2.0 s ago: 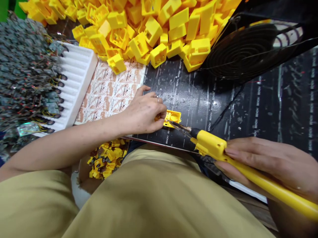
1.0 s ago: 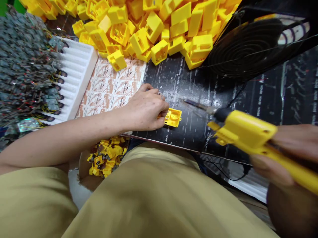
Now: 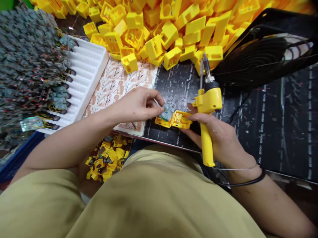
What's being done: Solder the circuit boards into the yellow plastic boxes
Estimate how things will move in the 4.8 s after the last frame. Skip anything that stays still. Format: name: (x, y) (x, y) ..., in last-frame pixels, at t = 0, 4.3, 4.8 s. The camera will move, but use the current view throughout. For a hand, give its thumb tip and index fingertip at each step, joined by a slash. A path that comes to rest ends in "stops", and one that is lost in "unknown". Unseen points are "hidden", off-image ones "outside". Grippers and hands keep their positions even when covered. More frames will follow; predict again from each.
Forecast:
yellow soldering gun: (209, 102) (282, 110) (196, 111)
yellow plastic box: hidden (161, 128) (170, 137)
left hand: (158, 112)/(161, 108) (172, 126)/(172, 118) (166, 101)/(161, 100)
right hand: (183, 130)/(185, 119) (223, 141)/(232, 128) (170, 148)/(179, 132)

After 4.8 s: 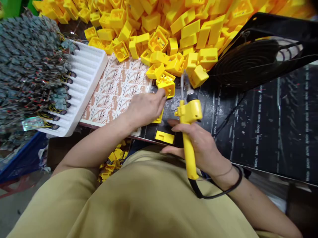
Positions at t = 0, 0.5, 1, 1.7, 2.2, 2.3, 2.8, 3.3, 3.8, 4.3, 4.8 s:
yellow soldering gun: (190, 112) (228, 106) (208, 109) (188, 104) (193, 106) (189, 106) (200, 104) (205, 101) (209, 100) (210, 102) (200, 105)
yellow plastic box: (165, 137) (165, 137) (185, 127) (178, 129) (177, 132) (175, 132) (178, 129) (180, 126) (183, 125) stops
yellow plastic box: (158, 117) (152, 119) (166, 127) stops
yellow plastic box: (167, 90) (165, 91) (167, 89) (149, 126) stops
bunch of green circuit boards: hidden hidden hidden hidden hidden hidden hidden (36, 48) (101, 62) (114, 86) (114, 86)
left hand: (163, 101)/(158, 101) (160, 124)/(151, 110) (163, 92)/(165, 79) (152, 133)/(153, 113) (84, 85)/(60, 59) (80, 75)/(57, 50) (69, 68)/(64, 59) (51, 52)/(44, 45) (106, 40)/(108, 48) (111, 82)/(111, 74) (134, 72)/(128, 73)
right hand: (165, 148)/(174, 132) (184, 138)/(195, 122) (186, 135)/(188, 123) (170, 135)/(169, 118) (171, 133)/(172, 113) (170, 131)/(169, 113) (179, 128)/(178, 112) (182, 125)/(182, 108) (184, 124)/(186, 107) (184, 128)/(186, 111) (176, 130)/(174, 120)

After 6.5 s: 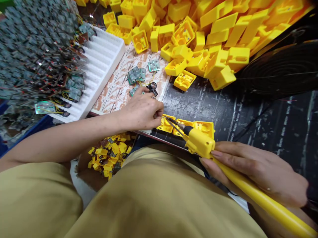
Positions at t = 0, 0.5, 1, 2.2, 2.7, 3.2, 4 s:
yellow soldering gun: (201, 143) (214, 140) (184, 102) (214, 148) (207, 148) (279, 134) (222, 97)
yellow plastic box: (184, 128) (184, 128) (184, 128) (184, 128) (184, 128) (184, 128) (188, 116)
yellow plastic box: (166, 124) (167, 124) (164, 121) (178, 119) (178, 119) (178, 119) (175, 138)
small wired circuit board: (134, 92) (134, 92) (134, 92) (134, 92) (134, 92) (134, 92) (143, 99)
left hand: (158, 116)/(155, 118) (159, 116)/(155, 118) (153, 111)/(154, 112) (167, 114)/(164, 118) (168, 115)/(164, 118) (168, 115)/(163, 117) (154, 101)/(157, 103)
right hand: (201, 157)/(204, 157) (223, 160)/(229, 153) (167, 133)/(170, 121) (217, 165)/(225, 165) (224, 169)/(224, 165) (246, 157)/(257, 133) (189, 128)/(195, 114)

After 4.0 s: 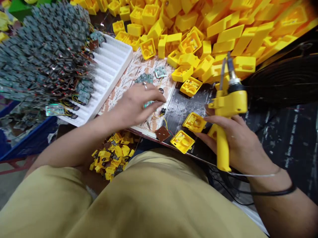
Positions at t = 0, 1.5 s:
yellow soldering gun: (230, 104) (244, 163)
yellow plastic box: (195, 122) (183, 127)
left hand: (163, 107)/(165, 108) (169, 125)/(169, 129)
right hand: (196, 134)/(202, 121) (243, 175)/(248, 163)

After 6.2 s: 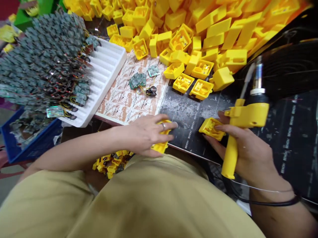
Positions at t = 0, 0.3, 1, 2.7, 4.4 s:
yellow soldering gun: (248, 116) (232, 114) (230, 109) (225, 161) hidden
yellow plastic box: (212, 128) (196, 127) (197, 124) (180, 127) (180, 129)
small wired circuit board: (154, 71) (154, 71) (151, 42) hidden hidden
right hand: (206, 138)/(216, 128) (194, 137)/(201, 127) (195, 133)/(203, 122) (226, 176)/(234, 164) unknown

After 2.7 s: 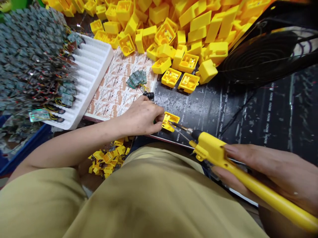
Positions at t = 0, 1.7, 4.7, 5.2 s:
yellow soldering gun: (211, 148) hidden hidden (193, 45)
left hand: (159, 122)/(157, 124) (160, 120)/(156, 121) (163, 113)/(161, 115) (164, 113)/(162, 115)

